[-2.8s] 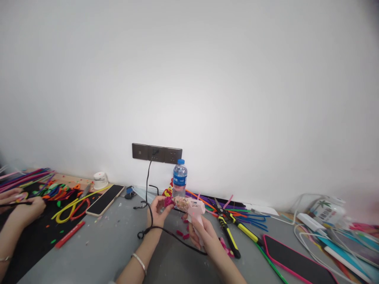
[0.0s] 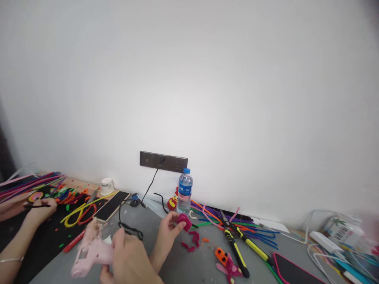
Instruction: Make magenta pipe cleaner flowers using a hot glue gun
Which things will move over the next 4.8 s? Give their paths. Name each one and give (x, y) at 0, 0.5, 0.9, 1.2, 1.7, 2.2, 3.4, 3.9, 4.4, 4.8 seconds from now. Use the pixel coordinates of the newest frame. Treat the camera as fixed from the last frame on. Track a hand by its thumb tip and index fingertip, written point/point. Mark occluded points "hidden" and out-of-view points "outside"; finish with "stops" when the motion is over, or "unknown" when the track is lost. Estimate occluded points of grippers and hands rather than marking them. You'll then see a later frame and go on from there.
pink hot glue gun: (90, 251) (105, 257) (77, 197) stops
left hand: (180, 219)/(172, 218) (184, 222)/(178, 221) (185, 220)/(183, 219) (186, 219)/(185, 219) (186, 220)/(186, 221) (187, 221)/(187, 222) (188, 221)/(188, 223) (188, 222)/(188, 224) (187, 222)/(186, 222) (187, 223)/(186, 221)
right hand: (108, 272)/(112, 243) (116, 271)/(118, 252) (188, 212)/(187, 214) (201, 213)/(198, 212) (193, 223)/(193, 223) (194, 226)/(194, 228) (193, 222)/(195, 228) (196, 222)/(198, 225) (193, 227)/(196, 227) (195, 227)/(196, 224)

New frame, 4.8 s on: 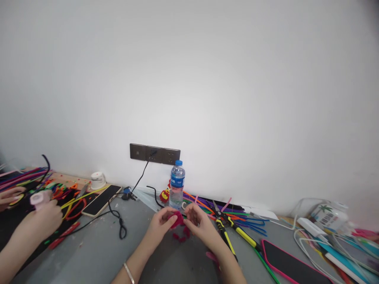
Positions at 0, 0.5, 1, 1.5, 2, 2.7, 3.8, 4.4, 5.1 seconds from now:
right hand: (185, 219)/(187, 216) (187, 212)/(187, 210) (183, 222)/(180, 210) (182, 220)/(182, 213) (186, 218)/(184, 211) (187, 219)/(185, 215) (186, 219)/(185, 216) stops

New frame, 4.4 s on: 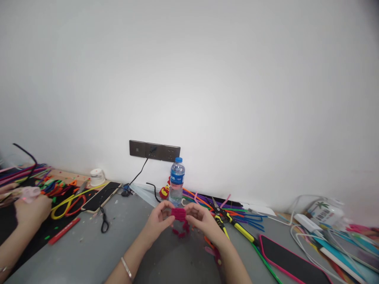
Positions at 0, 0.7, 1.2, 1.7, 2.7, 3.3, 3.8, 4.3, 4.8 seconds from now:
rolled magenta pipe cleaner flower: (179, 214) (178, 214) (179, 213) (180, 213) (184, 207) stops
left hand: (177, 216)/(174, 210) (177, 217)/(174, 210) (176, 217)/(173, 211) (175, 216)/(174, 210) (167, 206)/(164, 208) (168, 206)/(162, 209) (169, 207)/(162, 210) (163, 201)/(163, 207) (164, 202)/(166, 213)
right hand: (185, 216)/(184, 213) (184, 217)/(185, 214) (185, 216)/(186, 212) (186, 215)/(186, 212) (190, 211)/(190, 208) stops

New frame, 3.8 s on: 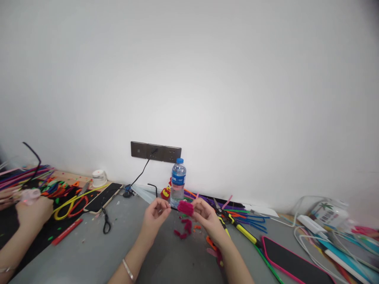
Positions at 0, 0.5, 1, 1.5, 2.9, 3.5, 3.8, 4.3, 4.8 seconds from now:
rolled magenta pipe cleaner flower: (185, 208) (186, 208) (185, 209) (180, 212) (179, 213) (177, 216) (178, 218) (181, 223) (179, 216)
left hand: (170, 207)/(164, 211) (165, 202)/(165, 208) (166, 203)/(168, 214) (177, 216)/(177, 207) (179, 218)/(174, 207) (181, 224)/(174, 209) (179, 225)/(170, 214) (171, 214)/(175, 216) (182, 223)/(179, 210)
right hand: (192, 212)/(193, 209) (193, 212)/(193, 209) (191, 213)/(192, 209) (188, 215)/(187, 212) (182, 216)/(179, 212) (181, 220)/(176, 213) (181, 223)/(178, 217) (182, 224)/(182, 220) (182, 220)/(183, 215)

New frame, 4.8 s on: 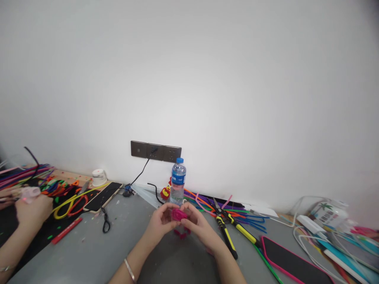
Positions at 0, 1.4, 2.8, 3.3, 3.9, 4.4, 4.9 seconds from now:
rolled magenta pipe cleaner flower: (179, 215) (180, 213) (177, 208) (173, 205) (170, 220) (166, 216) (165, 213)
left hand: (181, 222)/(179, 210) (178, 216)/(176, 212) (179, 215)/(176, 205) (174, 210)/(171, 203) (169, 213)/(167, 205) (174, 214)/(174, 212) (177, 215)/(179, 220)
right hand: (182, 220)/(182, 214) (182, 220)/(183, 216) (180, 212)/(181, 214) (190, 218)/(186, 216) (189, 227)/(184, 227) (189, 216)/(184, 213) (193, 232)/(189, 233)

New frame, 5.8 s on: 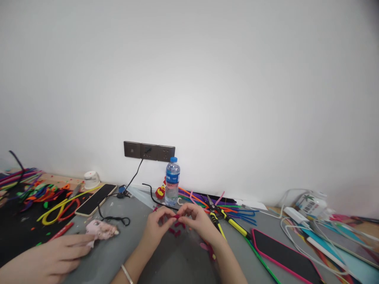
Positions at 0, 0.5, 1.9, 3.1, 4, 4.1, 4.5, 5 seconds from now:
short magenta pipe cleaner piece: (177, 217) (173, 211) stops
left hand: (175, 218)/(176, 220) (173, 213)/(172, 216) (169, 214)/(167, 216) (170, 215)/(170, 217) (170, 217)/(170, 218) (170, 216)/(169, 218) (169, 212)/(167, 215) (170, 212)/(168, 216)
right hand: (177, 219)/(178, 217) (175, 212)/(176, 214) (175, 215)/(174, 217) (178, 214)/(176, 216) (176, 215)/(175, 217) (176, 215)/(174, 217) (178, 208)/(178, 205) (86, 274)/(77, 267)

